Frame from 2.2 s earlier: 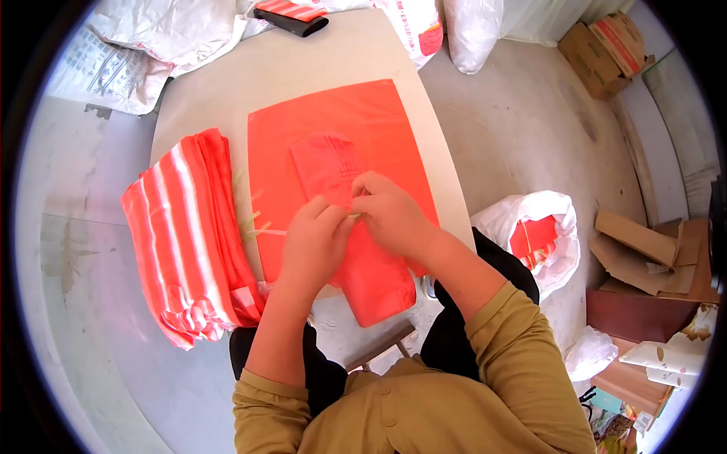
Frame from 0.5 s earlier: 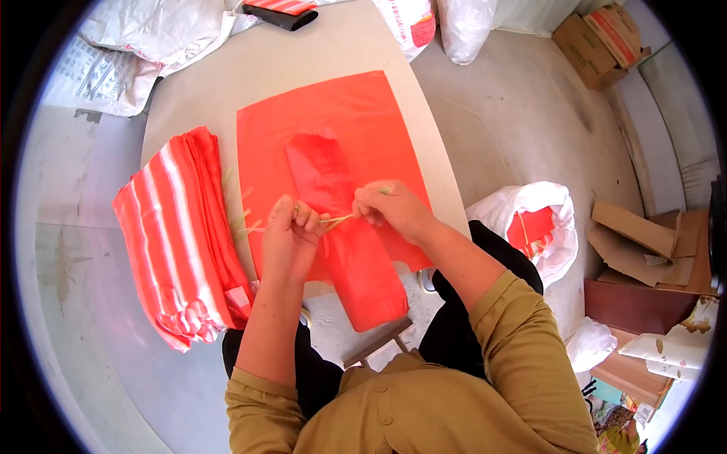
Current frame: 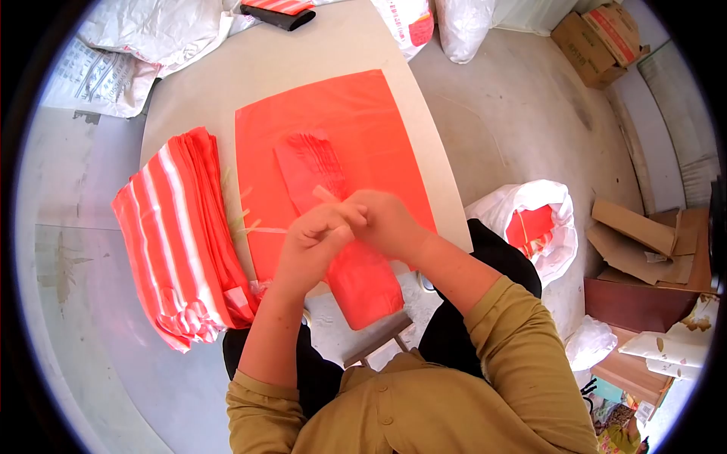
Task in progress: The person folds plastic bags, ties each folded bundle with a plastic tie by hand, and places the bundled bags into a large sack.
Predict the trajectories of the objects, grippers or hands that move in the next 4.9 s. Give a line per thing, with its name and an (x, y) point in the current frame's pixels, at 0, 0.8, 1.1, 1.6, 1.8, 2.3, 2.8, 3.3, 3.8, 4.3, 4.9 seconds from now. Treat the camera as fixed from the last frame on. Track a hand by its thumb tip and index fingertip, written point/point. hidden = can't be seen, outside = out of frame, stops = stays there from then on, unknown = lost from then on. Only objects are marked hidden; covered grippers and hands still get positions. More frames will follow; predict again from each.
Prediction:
folded red plastic bag bundle: (340, 233) (341, 232) (343, 233) (341, 234) (342, 234) (316, 243) (319, 236) (315, 232) (310, 240) (304, 251) (379, 223)
yellow plastic tie: (328, 197) (337, 192) (341, 197) (344, 213) (343, 215) (312, 218) (329, 221) (324, 239) (324, 253) (310, 272) (332, 219)
left hand: (342, 224)/(352, 235) (340, 213)/(336, 213) (341, 219)/(337, 217) (337, 215)/(334, 214) (323, 210)/(321, 205) (300, 226)/(304, 216) (312, 226)/(321, 212) (283, 205)/(283, 191) (269, 195)/(269, 178) (251, 197)/(261, 174) (333, 268)/(335, 249)
right hand: (346, 219)/(347, 216) (350, 215)/(342, 205) (351, 209)/(345, 206) (348, 221)/(344, 218) (360, 221)/(359, 221) (346, 223)/(336, 193) (334, 219)/(343, 194) (332, 254)/(329, 214) (335, 277)/(333, 236) (324, 264)/(326, 223) (369, 228)/(375, 185)

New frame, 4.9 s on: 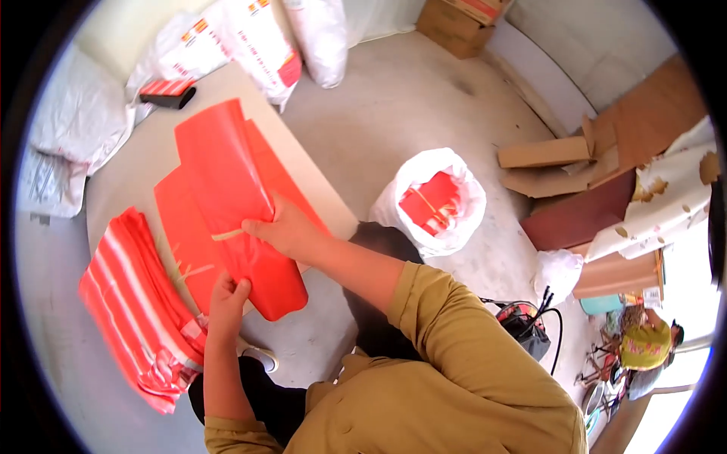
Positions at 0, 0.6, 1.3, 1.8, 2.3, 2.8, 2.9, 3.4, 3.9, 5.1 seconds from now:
folded red plastic bag bundle: (236, 210) (438, 193) (433, 203) (437, 198) (435, 197) (434, 204) stops
yellow plastic tie: (228, 235) (435, 191) (430, 206) (432, 204) (431, 208) hidden hidden hidden hidden hidden
batch of red-and-white striped plastic bags: (127, 318) (127, 318) (127, 318) (127, 318) (127, 318) (127, 318) (127, 318) (135, 323) (145, 313) (140, 318)
left hand: (247, 278)/(247, 265) (233, 270)/(228, 262) (233, 273)/(227, 264) (235, 271)/(228, 263) (235, 271)/(227, 262) (239, 267)/(232, 263) (239, 269)/(232, 265) (144, 365)/(136, 359) (151, 372)/(130, 360) (145, 373)/(140, 372)
right hand: (244, 224)/(245, 197) (440, 198)/(438, 196) (419, 224)/(426, 223) (402, 230)/(404, 212) (402, 231)/(392, 223) (420, 194)/(418, 195) (411, 171)/(407, 170) (264, 300)/(242, 282) (254, 301)/(235, 280) (215, 318)/(209, 309)

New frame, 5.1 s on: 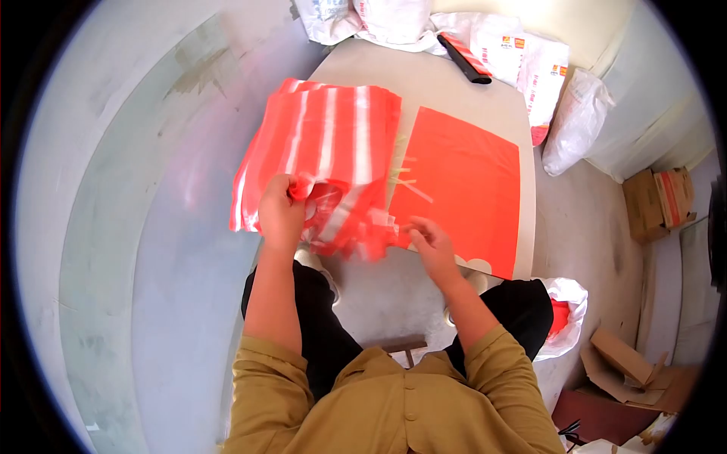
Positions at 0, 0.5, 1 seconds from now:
batch of red-and-white striped plastic bags: (318, 159) (339, 196) (540, 233)
left hand: (299, 193)/(296, 186) (391, 265)/(393, 264) (493, 306)/(508, 275)
right hand: (412, 232)/(406, 222) (406, 212)/(398, 207) (595, 219)/(587, 208)

